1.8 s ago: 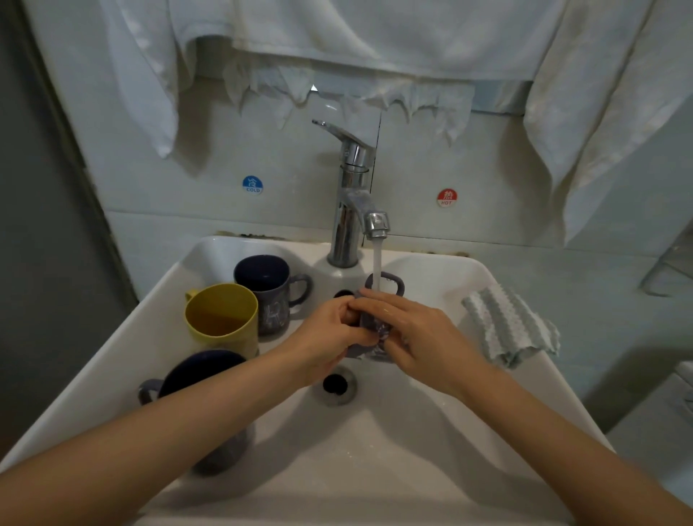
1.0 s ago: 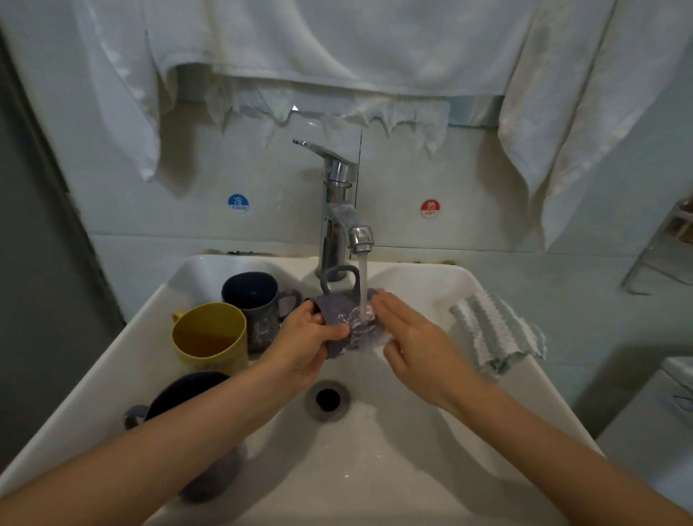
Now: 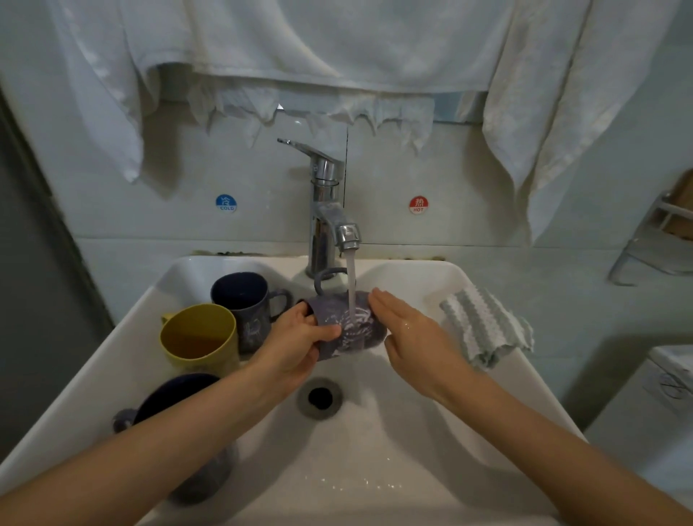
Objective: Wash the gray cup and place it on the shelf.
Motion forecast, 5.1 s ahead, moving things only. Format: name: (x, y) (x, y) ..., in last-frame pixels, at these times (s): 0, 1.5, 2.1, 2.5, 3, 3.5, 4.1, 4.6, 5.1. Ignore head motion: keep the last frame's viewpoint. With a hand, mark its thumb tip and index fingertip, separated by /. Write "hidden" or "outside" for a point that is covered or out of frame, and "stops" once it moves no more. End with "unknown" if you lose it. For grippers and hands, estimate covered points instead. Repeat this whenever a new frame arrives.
left hand: (342, 330)/(339, 299) (345, 331)/(346, 296) (346, 329)/(349, 298) (347, 331)/(352, 300) (352, 334)/(355, 297) (353, 338)/(354, 299) (352, 337)/(353, 298) (348, 332)/(349, 297) (329, 322)/(336, 292)
right hand: (387, 324)/(367, 281) (342, 313)/(340, 291) (338, 316)/(338, 306) (346, 311)/(342, 297) (358, 308)/(342, 295) (362, 304)/(338, 283) (357, 301)/(340, 282) (375, 319)/(349, 275) (369, 299)/(362, 266)

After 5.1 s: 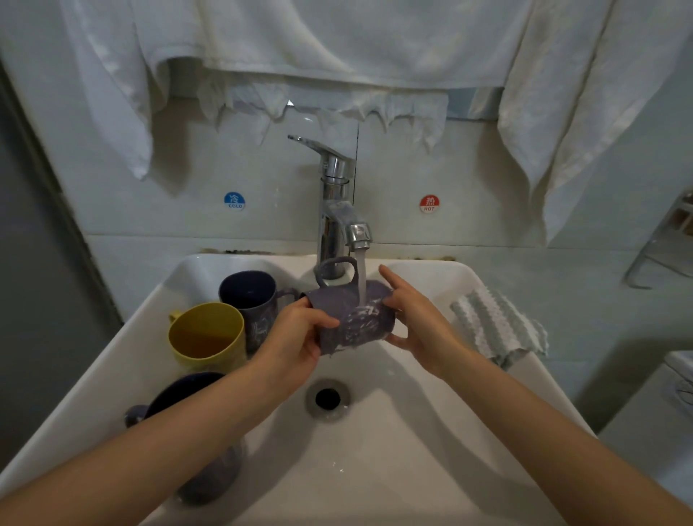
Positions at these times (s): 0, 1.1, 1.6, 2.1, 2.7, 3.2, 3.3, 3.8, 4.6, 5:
left hand: (339, 324)/(346, 293) (349, 319)/(358, 302) (358, 316)/(366, 292) (356, 317)/(366, 295) (361, 337)/(371, 302) (359, 335)/(371, 303) (360, 334)/(369, 301) (359, 334)/(362, 299) (356, 311)/(360, 293) (357, 313)/(359, 293)
right hand: (379, 300)/(372, 267) (351, 310)/(366, 282) (362, 304)/(371, 274) (367, 300)/(371, 273) (353, 319)/(370, 282) (354, 314)/(371, 280) (370, 306)/(373, 279) (376, 309)/(372, 278) stops

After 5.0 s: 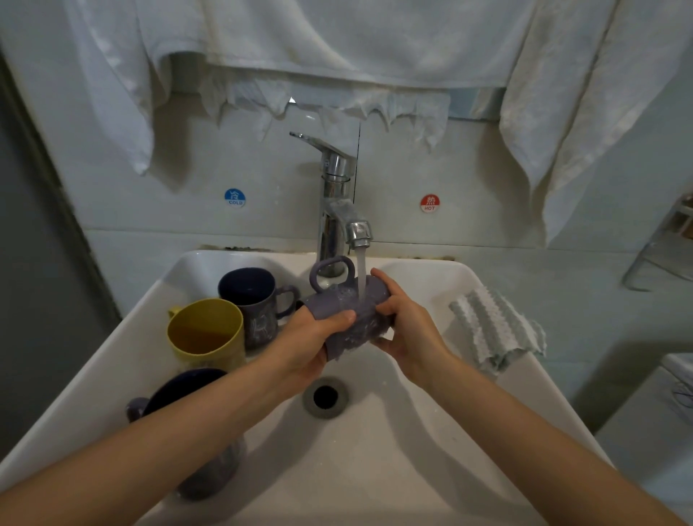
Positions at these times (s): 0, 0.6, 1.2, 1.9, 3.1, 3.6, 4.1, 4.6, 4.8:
left hand: (356, 310)/(358, 290) (357, 312)/(363, 292) (355, 310)/(360, 292) (353, 306)/(358, 289) (341, 292)/(359, 295) (386, 328)/(387, 301) (369, 348)/(378, 305) stops
right hand: (374, 311)/(368, 272) (376, 315)/(368, 273) (374, 312)/(369, 272) (367, 313)/(367, 271) (345, 310)/(357, 276) (371, 282)/(363, 278) (365, 301)/(365, 273) (377, 298)/(364, 269) (379, 300)/(362, 271)

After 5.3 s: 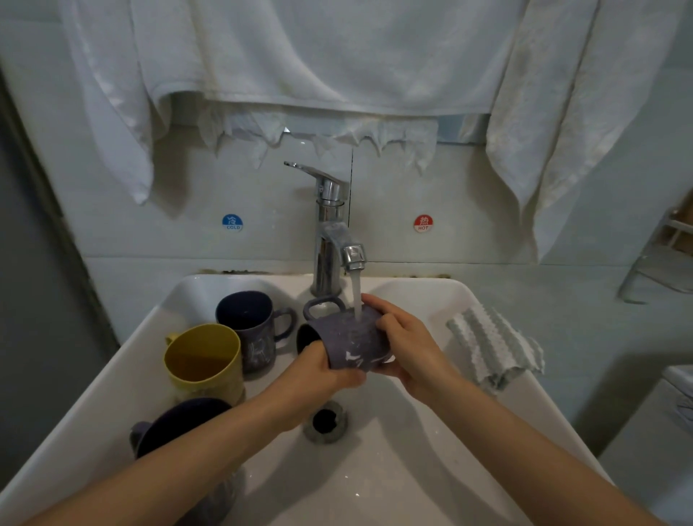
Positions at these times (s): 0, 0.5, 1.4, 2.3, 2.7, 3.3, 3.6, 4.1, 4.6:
gray mug with white print: (346, 339) (345, 340) (339, 339) (338, 340) (336, 338) (335, 334) (337, 332) (339, 334) (350, 317)
left hand: (367, 373)/(374, 329) (365, 371)/(368, 325) (364, 364)/(371, 323) (368, 366)/(377, 328) (374, 361)/(382, 326) (363, 362)/(370, 321) (362, 372)/(371, 324) (361, 370)/(368, 321) (367, 335)/(375, 298)
right hand: (380, 319)/(360, 293) (377, 319)/(360, 293) (368, 328)/(353, 298) (353, 339)/(359, 298) (350, 333)/(365, 288) (341, 327)/(348, 293) (329, 331)/(347, 295) (341, 325)/(350, 299) (372, 297)/(369, 283)

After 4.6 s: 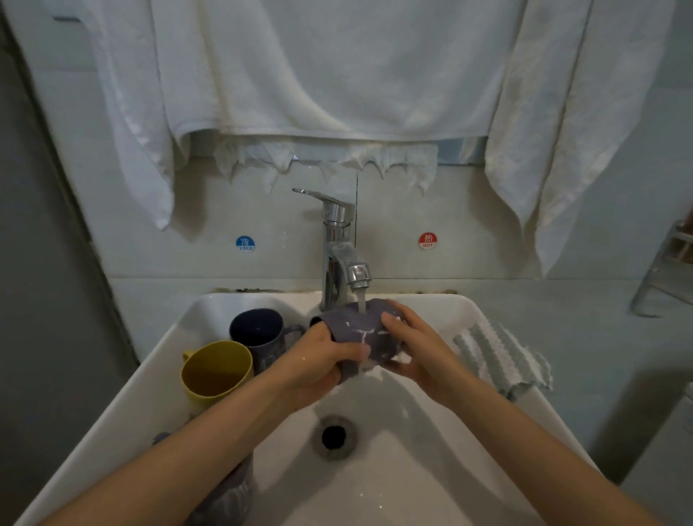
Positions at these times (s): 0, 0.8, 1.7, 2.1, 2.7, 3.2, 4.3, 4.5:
gray mug with white print: (357, 334) (347, 351) (348, 350) (343, 349) (348, 350) (338, 355) (340, 360) (340, 363)
left hand: (373, 352)/(380, 316) (371, 370)/(371, 339) (368, 371)/(370, 337) (363, 368)/(361, 332) (365, 367)/(354, 332) (359, 362)/(359, 335) (363, 371)/(362, 340) (359, 379)/(362, 347)
right hand: (378, 314)/(376, 300) (357, 365)/(350, 333) (362, 360)/(358, 334) (376, 352)/(360, 316) (389, 340)/(372, 308) (368, 371)/(351, 342) (361, 375)/(340, 355) (362, 378)/(338, 360)

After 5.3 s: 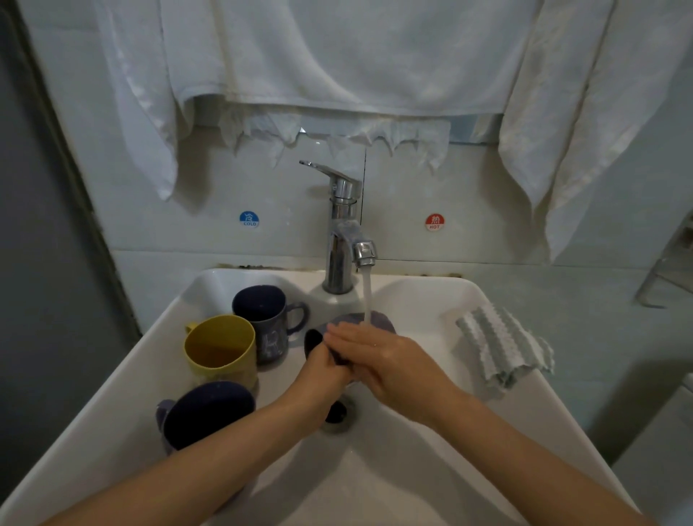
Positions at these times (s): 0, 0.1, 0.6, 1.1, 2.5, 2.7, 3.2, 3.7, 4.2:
left hand: (371, 375)/(366, 352) (377, 359)/(377, 326) (367, 350)/(363, 314) (360, 339)/(363, 315) (363, 369)/(368, 340) (358, 368)/(365, 355) (356, 359)/(366, 335) (358, 355)/(361, 320) (365, 362)/(368, 331)
right hand: (354, 361)/(326, 341) (372, 347)/(345, 328) (386, 339)/(362, 317) (376, 347)/(345, 328) (393, 353)/(375, 292) (360, 376)/(324, 321) (376, 364)/(339, 304) (392, 359)/(362, 299) (366, 365)/(329, 321)

